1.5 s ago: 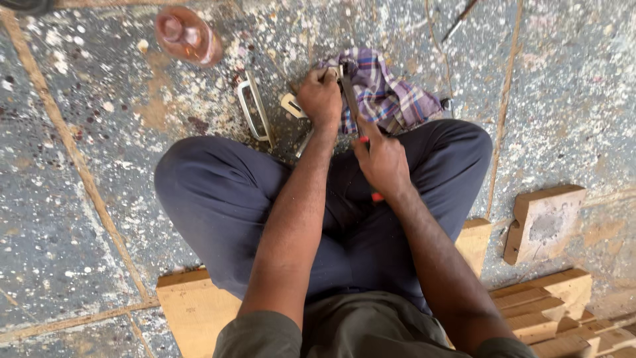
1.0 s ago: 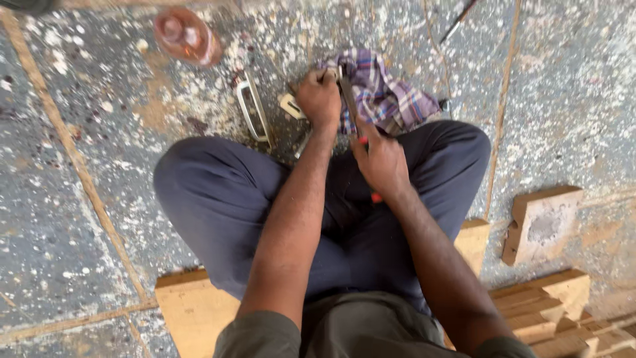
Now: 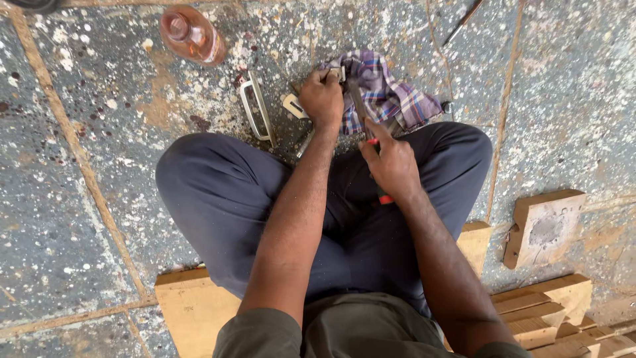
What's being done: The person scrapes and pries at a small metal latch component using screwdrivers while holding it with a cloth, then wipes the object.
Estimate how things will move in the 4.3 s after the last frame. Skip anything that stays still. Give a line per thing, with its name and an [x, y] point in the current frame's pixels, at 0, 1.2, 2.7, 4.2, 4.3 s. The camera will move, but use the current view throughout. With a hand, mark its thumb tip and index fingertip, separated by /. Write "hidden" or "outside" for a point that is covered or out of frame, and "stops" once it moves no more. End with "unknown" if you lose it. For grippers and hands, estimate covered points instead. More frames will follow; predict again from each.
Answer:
chisel with green and red handle: [372, 142] [375, 141] [374, 131] [386, 135] [388, 135]
right hand: [363, 145]/[371, 120] [364, 146]/[372, 119] [367, 136]/[368, 112] [377, 141]/[382, 109] [380, 139]/[379, 114]

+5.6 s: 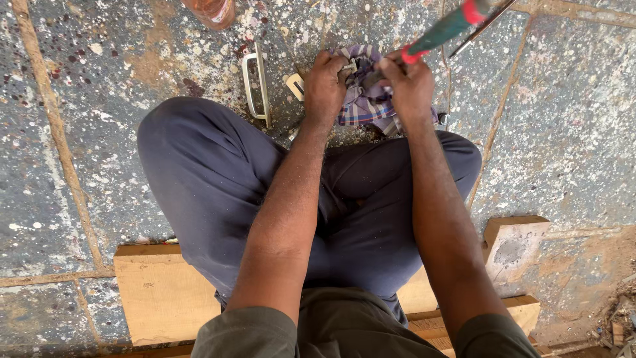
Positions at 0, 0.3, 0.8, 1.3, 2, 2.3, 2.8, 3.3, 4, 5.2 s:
chisel with green and red handle: [410, 55] [398, 63] [400, 61] [407, 74] [399, 78] [408, 71] [401, 76] [410, 51] [404, 64] [419, 49]
left hand: [348, 69]/[350, 61] [345, 68]/[347, 62] [348, 70]/[347, 61] [344, 65]/[346, 59] [343, 71]/[347, 61] [337, 76]/[349, 61] [343, 71]/[349, 62] [353, 77]/[349, 69] [350, 72]/[348, 68] [356, 76]/[355, 67]
right hand: [387, 62]/[385, 63] [372, 66]/[370, 59] [370, 68]/[368, 59] [373, 75]/[370, 72] [378, 79]/[372, 74] [378, 67]/[375, 63] [370, 76]/[370, 67] [375, 53]/[379, 49] [371, 65]/[374, 62] [386, 48]/[388, 47]

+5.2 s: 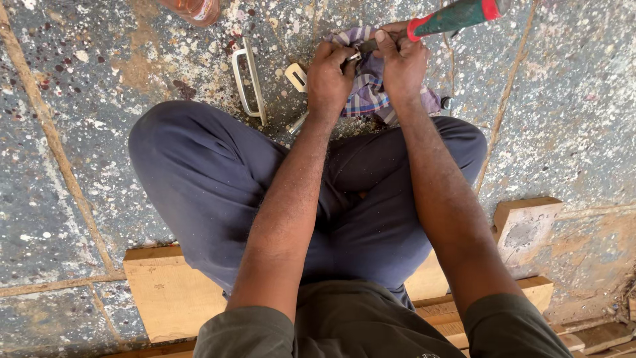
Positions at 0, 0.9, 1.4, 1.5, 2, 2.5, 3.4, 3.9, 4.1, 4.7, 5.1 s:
chisel with green and red handle: [416, 30] [429, 23] [441, 19] [442, 18] [445, 14] [434, 11] [440, 29] [413, 38] [415, 38] [413, 36] [406, 42]
small metal latch: [353, 57] [353, 54] [354, 57] [354, 57] [355, 57] [354, 56] [351, 47] [356, 58] [357, 57] [347, 43] [346, 51]
left hand: [353, 63]/[351, 53] [353, 63]/[348, 54] [354, 64]/[350, 56] [353, 65]/[350, 59] [354, 64]/[351, 56] [354, 62]/[350, 56] [351, 55]/[346, 35] [349, 64]/[361, 45] [352, 64]/[359, 47] [357, 55]/[354, 35] [351, 63]/[345, 38]
right hand: [382, 31]/[384, 30] [390, 27]/[390, 28] [397, 25]/[396, 26] [399, 25]/[399, 25] [403, 22]/[402, 19] [396, 22]/[395, 24] [399, 28]/[399, 25] [379, 40]/[384, 36] [382, 42]/[385, 38] [382, 42]/[383, 43] [372, 42]/[374, 37]

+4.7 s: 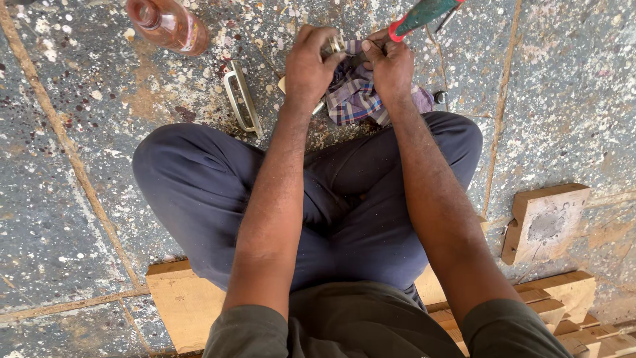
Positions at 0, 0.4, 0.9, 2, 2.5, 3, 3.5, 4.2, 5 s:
chisel with green and red handle: [396, 32] [387, 39] [374, 62] [363, 61] [368, 56] [421, 42] [435, 47] [437, 59] [428, 81]
small metal latch: [332, 47] [333, 55] [331, 55] [331, 55] [332, 54] [338, 41] [345, 46] [350, 42] [351, 49]
left hand: [344, 58]/[338, 38] [340, 66]/[330, 43] [336, 64]/[330, 40] [331, 63]/[331, 42] [329, 64]/[330, 42] [340, 50]/[336, 29] [351, 60]/[346, 33] [357, 55]/[349, 35] [343, 45]/[345, 44]
right hand: [366, 42]/[367, 43] [353, 44]/[354, 38] [346, 64]/[348, 56] [343, 69]/[346, 63] [346, 56]/[351, 53] [385, 36]/[387, 30] [392, 41]/[394, 36] [388, 44]/[394, 34] [378, 60]/[379, 53]

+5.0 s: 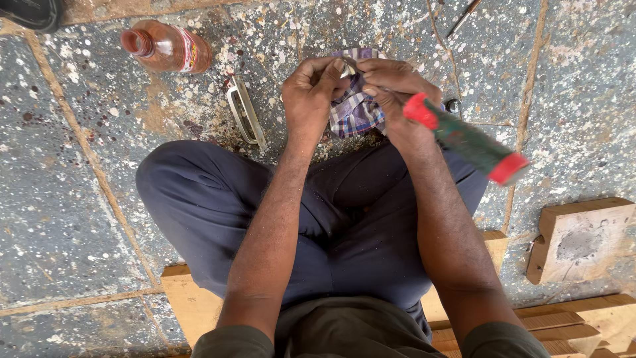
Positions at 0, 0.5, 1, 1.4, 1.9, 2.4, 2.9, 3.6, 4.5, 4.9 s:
chisel with green and red handle: [419, 109] [398, 77] [374, 90] [374, 91] [380, 95] [381, 79] [379, 84] [386, 13] [372, 64] [377, 71]
small metal latch: [345, 69] [332, 71] [335, 71] [336, 72] [338, 71] [342, 68] [337, 67] [336, 71] [340, 65] [339, 65]
left hand: [336, 65]/[340, 63] [326, 66]/[327, 67] [328, 66]/[331, 69] [329, 66]/[331, 67] [328, 68]/[332, 66] [332, 68]/[336, 68] [328, 62]/[332, 66] [333, 64]/[333, 62] stops
right hand: [365, 87]/[367, 80] [358, 75]/[362, 67] [343, 90]/[341, 82] [347, 89]/[347, 85] [349, 95]/[350, 88] [348, 79]/[349, 68] [347, 88]/[348, 80] [354, 40]/[354, 38] [340, 69]/[340, 62] [343, 71]/[343, 64]

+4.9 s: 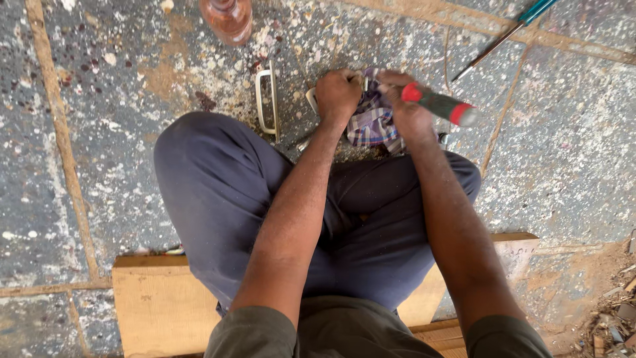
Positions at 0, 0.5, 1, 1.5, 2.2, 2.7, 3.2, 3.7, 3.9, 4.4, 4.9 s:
chisel with green and red handle: [411, 93] [409, 100] [406, 96] [415, 95] [418, 95] [423, 97] [415, 96] [429, 96] [411, 95] [423, 90] [403, 103]
left hand: [356, 78]/[358, 79] [358, 75]/[359, 77] [356, 78]/[359, 80] [359, 80]/[361, 78] [358, 80]/[361, 79] [360, 75]/[361, 74] [359, 77]/[359, 79] [357, 81]/[357, 82] [356, 79]/[358, 86] [355, 95]/[354, 91] [349, 93]/[355, 90]
right hand: [381, 87]/[383, 81] [381, 97]/[382, 91] [384, 90]/[385, 84] [385, 89]/[387, 84] [392, 86]/[392, 79] [394, 85]/[393, 80] [384, 98]/[384, 93] [392, 91]/[395, 84] [382, 93]/[387, 88] [391, 85]/[396, 81] [378, 103]/[380, 99]

